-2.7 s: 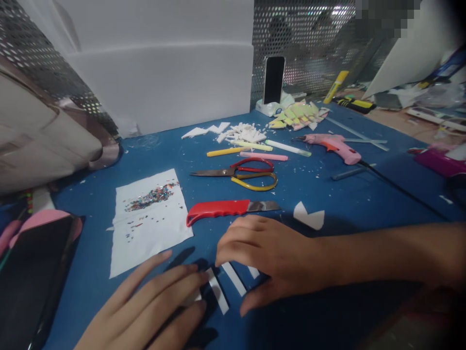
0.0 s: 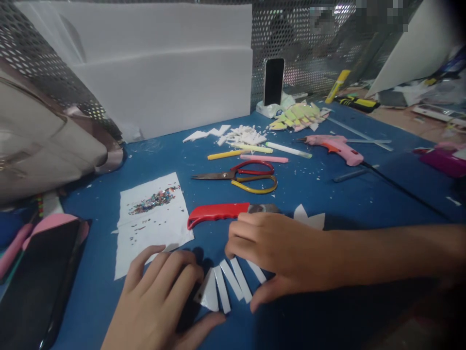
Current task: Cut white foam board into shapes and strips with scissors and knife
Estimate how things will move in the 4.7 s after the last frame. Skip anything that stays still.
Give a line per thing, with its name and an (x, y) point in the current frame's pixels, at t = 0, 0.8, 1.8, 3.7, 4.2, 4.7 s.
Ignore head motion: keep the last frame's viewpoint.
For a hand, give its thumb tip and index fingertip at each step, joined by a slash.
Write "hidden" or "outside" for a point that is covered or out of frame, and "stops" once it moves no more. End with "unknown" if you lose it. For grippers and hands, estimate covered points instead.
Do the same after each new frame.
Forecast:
white foam triangle with a dot: (208, 293) (219, 286) (213, 286) hidden (210, 286) (207, 294)
white foam strip: (222, 289) (230, 282) stops
white foam strip: (241, 279) (243, 278) (246, 271) stops
white foam strip: (257, 271) (249, 272) (253, 268) (257, 261) stops
white foam fish tail: (308, 219) (308, 219) (308, 219) (308, 219) (312, 224) (276, 252)
left hand: (220, 307)/(201, 282) (225, 294)/(214, 279) (219, 291)/(216, 262) unknown
right hand: (244, 312)/(237, 258) (249, 296)/(243, 252) (249, 298)/(238, 253) (294, 226)/(272, 185) (323, 241)/(305, 217) (282, 271)/(269, 238)

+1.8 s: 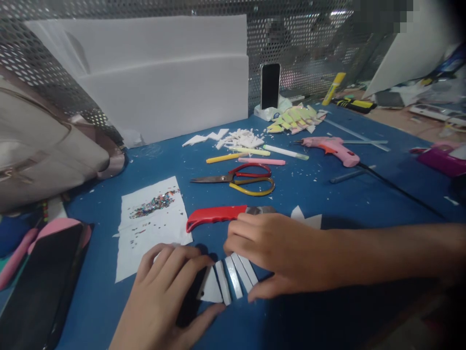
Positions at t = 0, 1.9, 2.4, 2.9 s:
white foam triangle with a dot: (211, 288) hidden (207, 288) (203, 295)
white foam fish tail: (305, 219) (305, 219) (309, 226) (274, 255)
right hand: (245, 299)/(235, 255) (285, 228)/(265, 188) (319, 243)/(301, 219) (279, 272)/(266, 240)

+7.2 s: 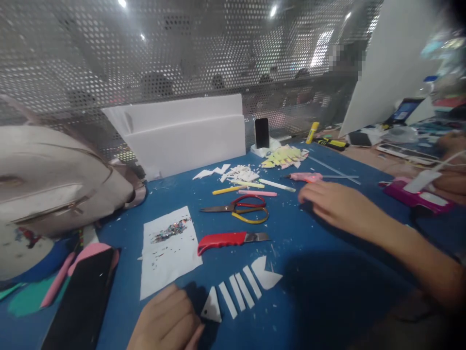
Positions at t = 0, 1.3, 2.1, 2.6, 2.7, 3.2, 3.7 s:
gray marker pen: hidden outside (395, 299) (343, 261) (317, 253) (294, 240) (275, 242)
small translucent pen cap: hidden outside (226, 249) (213, 215) stops
left hand: (195, 315)/(198, 335) outside (203, 250)/(206, 251) (246, 286)/(255, 270) (267, 315)/(272, 289) (273, 314)/(269, 291) (275, 318)/(272, 293)
right hand: (315, 205)/(301, 206) outside (373, 288)/(359, 305) (328, 257)/(304, 254) (306, 251)/(286, 249) (281, 242)/(265, 239) (266, 252)/(248, 243)

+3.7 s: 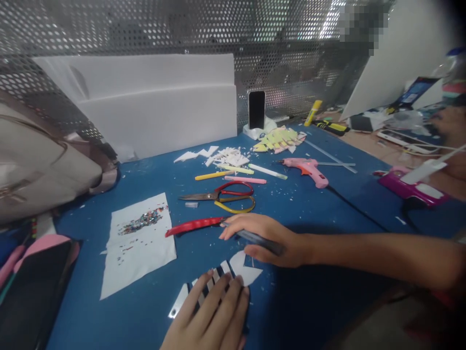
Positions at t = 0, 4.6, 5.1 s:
gray marker pen: (256, 240) (271, 245) (270, 242)
right hand: (245, 252)/(226, 240) (248, 248)/(266, 256) (245, 241)/(257, 255)

